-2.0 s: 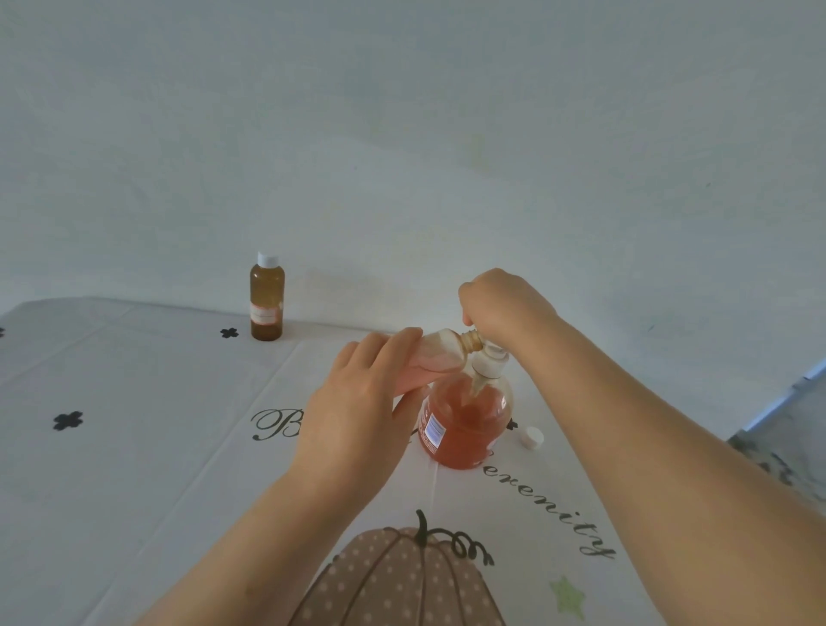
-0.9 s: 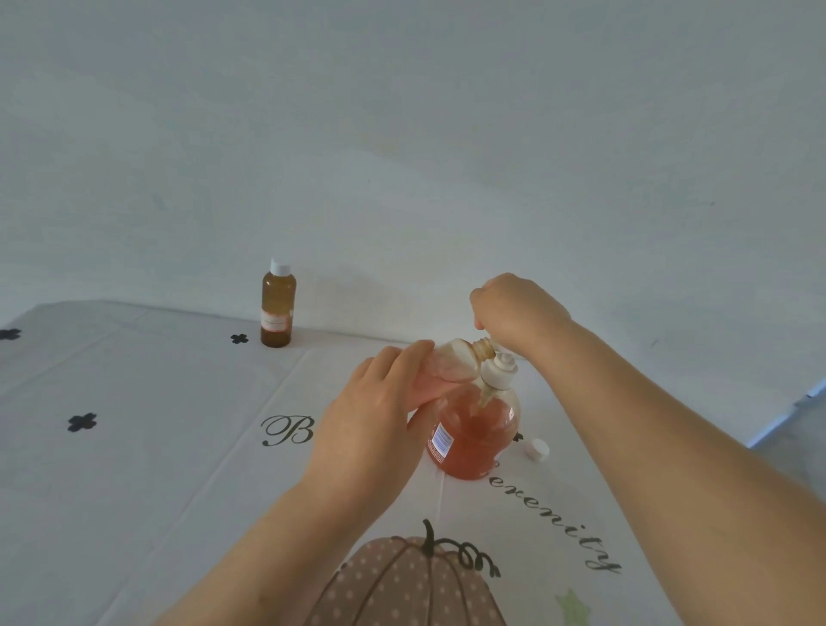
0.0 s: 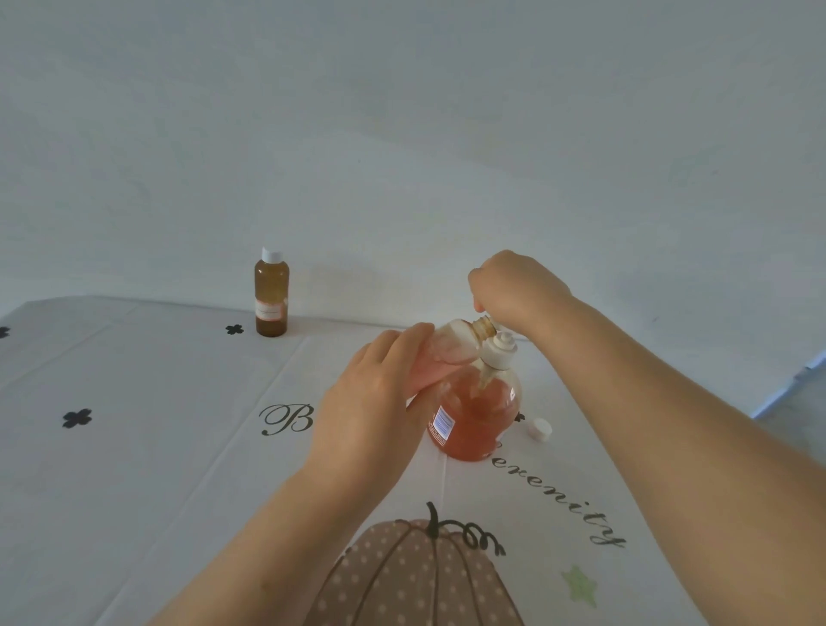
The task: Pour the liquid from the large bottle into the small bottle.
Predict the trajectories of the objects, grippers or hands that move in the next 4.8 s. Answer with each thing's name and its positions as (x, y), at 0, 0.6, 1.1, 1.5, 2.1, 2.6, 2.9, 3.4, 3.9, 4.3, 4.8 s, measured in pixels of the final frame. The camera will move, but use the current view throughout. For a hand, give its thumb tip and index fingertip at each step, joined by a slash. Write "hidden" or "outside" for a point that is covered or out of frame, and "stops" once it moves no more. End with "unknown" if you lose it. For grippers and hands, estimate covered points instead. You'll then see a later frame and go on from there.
left hand: (444, 380)/(430, 324) (431, 384)/(425, 325) (434, 384)/(424, 325) (436, 382)/(427, 324) (429, 383)/(423, 325) (432, 379)/(426, 319) (426, 378)/(424, 322) (432, 378)/(426, 316) stops

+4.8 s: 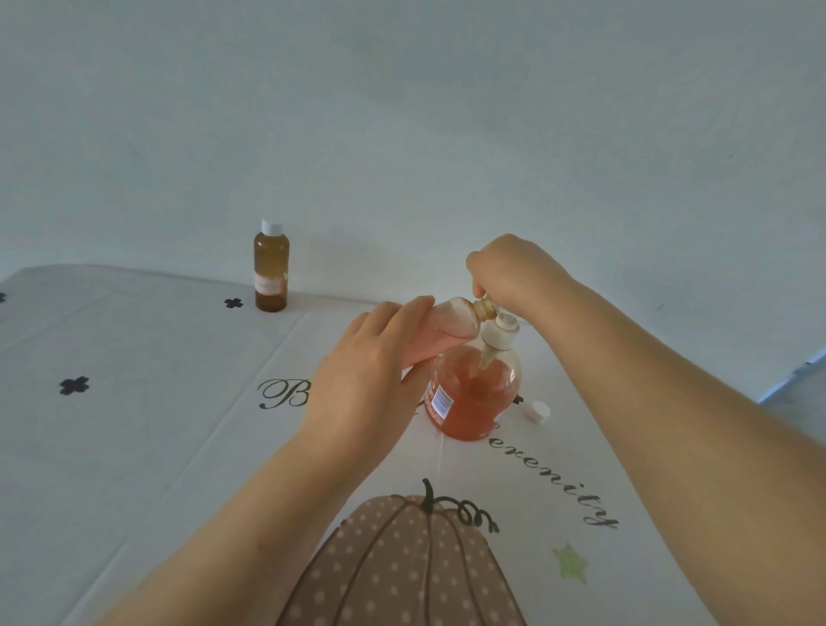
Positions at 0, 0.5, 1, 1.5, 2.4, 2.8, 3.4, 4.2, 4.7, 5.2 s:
right hand: (493, 283)/(479, 292) (489, 296)/(470, 304) (487, 268)/(476, 285) (485, 282)/(471, 294) (474, 268)/(468, 294) (474, 262)/(475, 286) (470, 248)/(475, 284) (464, 242)/(475, 287) (466, 242)/(476, 283) (477, 239)/(481, 280)

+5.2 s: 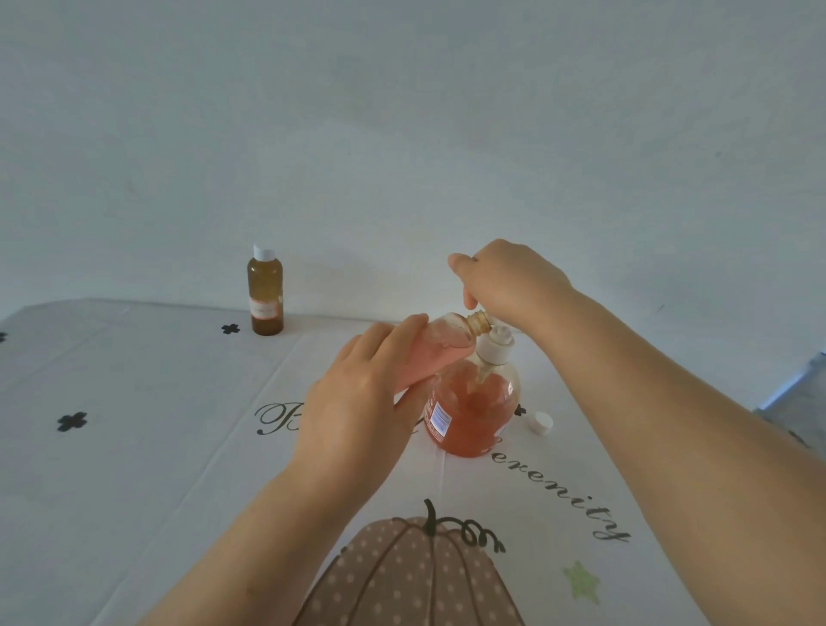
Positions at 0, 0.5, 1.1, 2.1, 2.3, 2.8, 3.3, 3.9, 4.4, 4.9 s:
right hand: (467, 253)/(473, 294) (462, 268)/(464, 304) (456, 271)/(461, 305) (456, 262)/(464, 301) (458, 266)/(464, 304) (462, 260)/(468, 296) (464, 267)/(467, 301) (455, 266)/(462, 301) (460, 260)/(467, 294) (462, 273)/(467, 303)

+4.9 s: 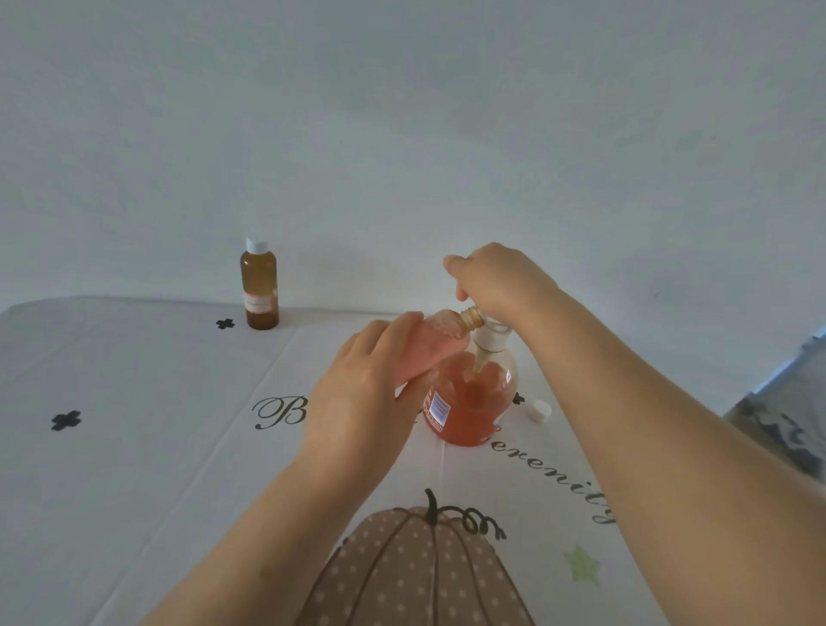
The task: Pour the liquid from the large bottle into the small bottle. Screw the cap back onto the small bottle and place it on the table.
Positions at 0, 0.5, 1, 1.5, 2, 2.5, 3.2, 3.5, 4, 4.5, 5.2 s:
small clear bottle: (427, 345) (431, 343) (416, 336) (492, 398) (487, 411) (488, 424) (499, 455) (486, 443) (486, 443) (468, 437) (368, 384)
white cap of the clear bottle: (539, 410) (539, 410) (539, 410) (539, 410) (542, 407) (591, 384) (575, 443) (558, 432) (562, 440) (545, 435) hidden
left hand: (432, 370)/(418, 312) (443, 364)/(422, 310) (430, 361)/(420, 321) (519, 435)/(509, 388) (521, 449)/(495, 406) (521, 466)/(515, 433) (523, 504)/(548, 459) (510, 491)/(517, 431) (501, 492)/(509, 430) (479, 478)/(485, 399) (382, 420)/(376, 364)
right hand: (459, 262)/(464, 292) (489, 235)/(486, 264) (538, 227)/(522, 235) (564, 374)/(555, 356) (544, 402)/(531, 388) (588, 392)/(573, 365) (545, 397)/(584, 462) (551, 417)/(566, 451) (542, 399)/(565, 460) (538, 396)/(550, 448) (400, 332)/(412, 362)

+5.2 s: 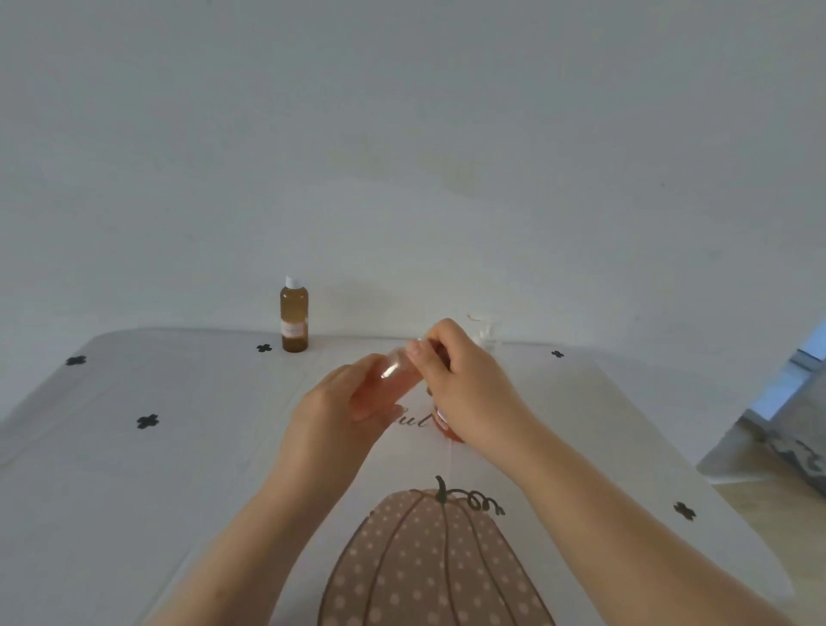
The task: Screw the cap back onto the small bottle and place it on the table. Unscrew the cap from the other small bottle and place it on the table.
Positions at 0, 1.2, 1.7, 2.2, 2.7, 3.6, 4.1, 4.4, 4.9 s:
small clear bottle: (386, 383) (344, 334) (352, 333) stops
small amber bottle: (294, 319) (293, 317) (322, 331) (447, 387) (470, 411) (417, 398) (425, 346) (429, 339) (437, 344)
white cap of the amber bottle: (293, 281) (292, 281) (337, 300) (424, 353) (521, 413) (543, 447) stops
left hand: (397, 409)/(392, 366) (305, 307)/(288, 302) (338, 325)/(313, 323) (471, 407)/(457, 385) (501, 434)/(498, 413) (441, 375)/(434, 371) (450, 349)/(435, 324) (456, 346)/(444, 314) (452, 360)/(437, 327)
right hand: (410, 337)/(420, 361) (342, 289)/(359, 269) (348, 277)/(359, 321) (473, 335)/(478, 387) (503, 383)/(508, 417) (536, 454)/(523, 429) (496, 292)/(484, 293) (486, 297)/(474, 307) (465, 271)/(458, 289)

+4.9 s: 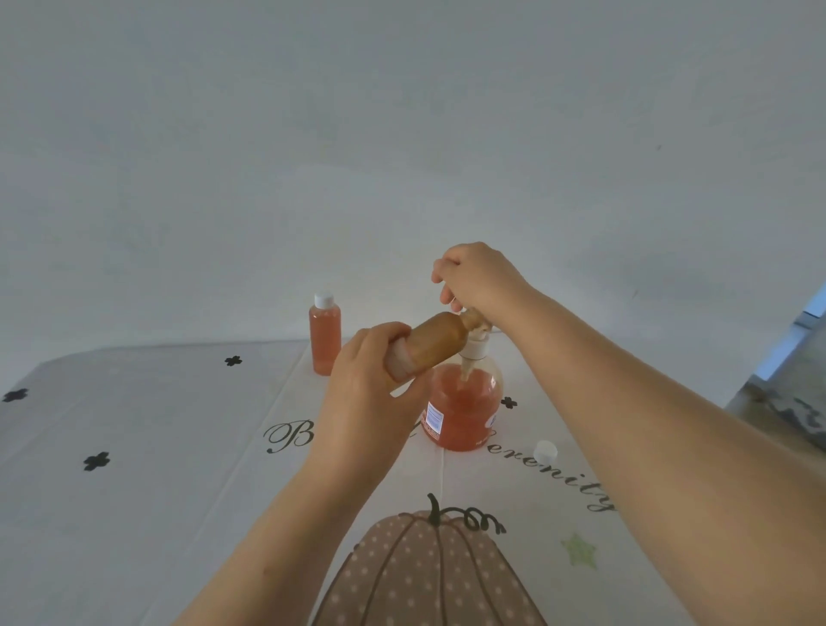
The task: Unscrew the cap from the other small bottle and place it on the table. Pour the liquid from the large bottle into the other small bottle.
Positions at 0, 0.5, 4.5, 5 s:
small amber bottle: (418, 351) (395, 353) (398, 342) (398, 344)
left hand: (436, 370)/(416, 332) (408, 369)/(401, 345) (417, 364)/(404, 317) (414, 365)/(402, 321)

